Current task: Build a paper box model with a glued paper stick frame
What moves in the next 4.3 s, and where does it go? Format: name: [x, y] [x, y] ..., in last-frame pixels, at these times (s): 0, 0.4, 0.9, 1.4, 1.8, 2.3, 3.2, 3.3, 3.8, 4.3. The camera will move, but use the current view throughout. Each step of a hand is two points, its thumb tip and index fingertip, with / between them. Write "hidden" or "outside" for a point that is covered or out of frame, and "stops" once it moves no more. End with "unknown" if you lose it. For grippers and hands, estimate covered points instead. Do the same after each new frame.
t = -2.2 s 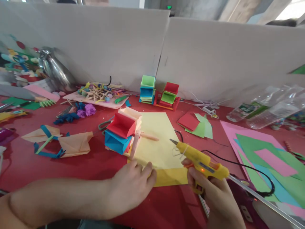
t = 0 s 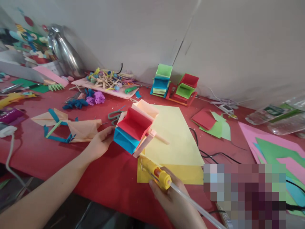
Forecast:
yellow hot glue gun: [155, 172] [156, 168] [158, 170] [163, 176] [197, 161] [183, 156] [185, 160] stops
yellow paper stick piece: hidden hidden hidden hidden [155, 167] [155, 167] [146, 165] [146, 165] hidden hidden
left hand: [118, 135]/[121, 133] [118, 135]/[120, 136] [119, 135]/[121, 135] [118, 135]/[121, 134] [117, 136]/[121, 135] [114, 142]/[119, 139] [130, 174]/[135, 163] [130, 173]/[136, 162] [130, 175]/[137, 162] [132, 177]/[137, 163]
right hand: [153, 179]/[150, 174] [152, 175]/[150, 175] [153, 177]/[151, 177] [158, 184]/[154, 177] [194, 169]/[196, 162] [177, 165]/[175, 154] [148, 166]/[143, 163] [148, 166]/[144, 164] [149, 166]/[145, 167] [146, 167]/[139, 162]

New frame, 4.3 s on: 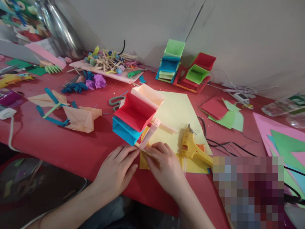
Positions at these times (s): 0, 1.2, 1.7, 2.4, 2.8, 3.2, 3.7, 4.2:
red, blue and peach paper box model with stick frame: [136, 117] [149, 129] [147, 129] [139, 129] [137, 128] [140, 131] [138, 129] [141, 130]
left hand: [134, 163]/[140, 150] [119, 147]/[123, 149] [120, 147]/[122, 151] [118, 149]/[117, 152] [101, 129]/[99, 118] [85, 120]/[79, 108] [96, 71]/[95, 62] [126, 107]/[126, 109]
right hand: [149, 155]/[142, 149] [157, 156]/[159, 158] [155, 157]/[159, 162] [154, 158]/[155, 161] [162, 164]/[162, 150] [199, 170]/[196, 189] [179, 130]/[177, 130] [180, 126]/[176, 129]

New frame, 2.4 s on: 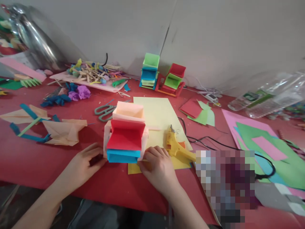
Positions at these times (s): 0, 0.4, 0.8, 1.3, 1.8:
left hand: [106, 157]/[105, 161] [86, 139]/[83, 129] [67, 132]/[60, 121] [76, 86]/[75, 78] [110, 116]/[111, 117]
right hand: [142, 160]/[143, 163] [148, 164]/[147, 151] [175, 164]/[176, 181] [161, 131]/[159, 132] [161, 127]/[158, 130]

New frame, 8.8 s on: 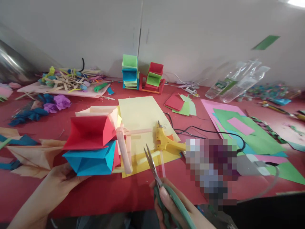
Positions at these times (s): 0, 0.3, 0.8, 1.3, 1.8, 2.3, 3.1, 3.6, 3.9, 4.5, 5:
red, blue and peach paper box model with stick frame: [94, 142] [98, 146] [101, 149] [101, 150] [97, 146] [105, 138] [109, 134] [112, 134] [113, 140] [112, 133] [132, 114]
green-handled scissors: [160, 183] [151, 175] [148, 171] [148, 172] [155, 165] [178, 113] [180, 117] stops
yellow paper stick piece: [149, 157] [149, 157] [149, 157] [149, 157] [149, 157] [149, 157] [149, 157] [144, 84] [68, 100] [73, 110] [73, 110]
peach paper stick piece: [142, 131] [142, 131] [142, 131] [142, 131] [142, 131] [142, 131] [144, 115] [152, 74] [119, 93] [66, 122] [66, 122]
left hand: [93, 174]/[94, 171] [95, 182]/[98, 173] [97, 187]/[100, 176] [100, 183]/[102, 174] [97, 175]/[98, 172] [98, 164]/[99, 155] [97, 155]/[98, 154] [99, 154]/[101, 157] [102, 156]/[102, 161] [86, 131]/[87, 122] [116, 100]/[118, 97]
right hand: [156, 182]/[154, 201] [144, 166]/[146, 181] [138, 162]/[142, 172] [139, 167]/[146, 175] [148, 162]/[149, 164] [178, 117]/[181, 117] [145, 123]/[144, 120] [141, 80]/[139, 79] [49, 79]/[48, 72] [130, 120]/[129, 115] [150, 108]/[148, 103]

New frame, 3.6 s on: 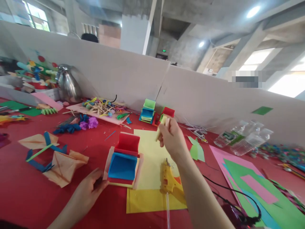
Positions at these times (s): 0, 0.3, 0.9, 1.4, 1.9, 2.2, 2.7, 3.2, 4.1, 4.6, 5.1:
yellow hot glue gun: [170, 181] [170, 181] [170, 181] [170, 181] [170, 181] [170, 181] [170, 181] [168, 178] [183, 174] [181, 175] [180, 174]
red, blue and peach paper box model with stick frame: [124, 161] [124, 167] [126, 160] [147, 148] [145, 155] [145, 156] [139, 154] [136, 152] [136, 150] [137, 153] [138, 153]
yellow paper stick piece: [161, 129] [107, 128] [98, 130] stops
peach paper stick piece: [167, 123] [141, 129] [90, 140] stops
left hand: [110, 178]/[110, 182] [112, 181]/[110, 186] [110, 153]/[109, 145] [139, 136]/[139, 132] [139, 147]/[138, 142] [139, 146]/[137, 142] [134, 144]/[132, 140] [131, 142]/[130, 138] [131, 145]/[129, 138] [133, 148]/[131, 140] [133, 146]/[132, 140]
right hand: [159, 127]/[157, 124] [112, 120]/[111, 115] [144, 153]/[143, 147] [162, 148]/[160, 142] [159, 155]/[158, 152] [158, 155]/[158, 152] [190, 160]/[186, 159] [181, 193]/[172, 178] [179, 173]/[171, 178] [177, 174]/[169, 182] [177, 174]/[172, 183]

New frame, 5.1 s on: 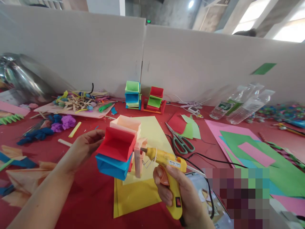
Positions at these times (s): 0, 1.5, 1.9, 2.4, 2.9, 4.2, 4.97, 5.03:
yellow hot glue gun: [168, 166] [172, 178] [167, 181] [161, 182] [157, 182] [121, 174] [125, 174] [125, 174]
red, blue and peach paper box model with stick frame: [119, 148] [116, 165] [114, 168] [112, 168] [108, 168] [95, 160] stops
left hand: [110, 141]/[110, 134] [135, 157]/[130, 154] [135, 159]/[131, 159] [134, 157]/[132, 159] [128, 157]/[129, 158] [93, 140]/[104, 138] stops
right hand: [166, 165]/[160, 178] [163, 169]/[156, 186] [160, 175]/[153, 190] [156, 176]/[147, 190] [152, 174]/[145, 197] [121, 163]/[115, 179] [120, 164]/[115, 158] [122, 162]/[115, 157]

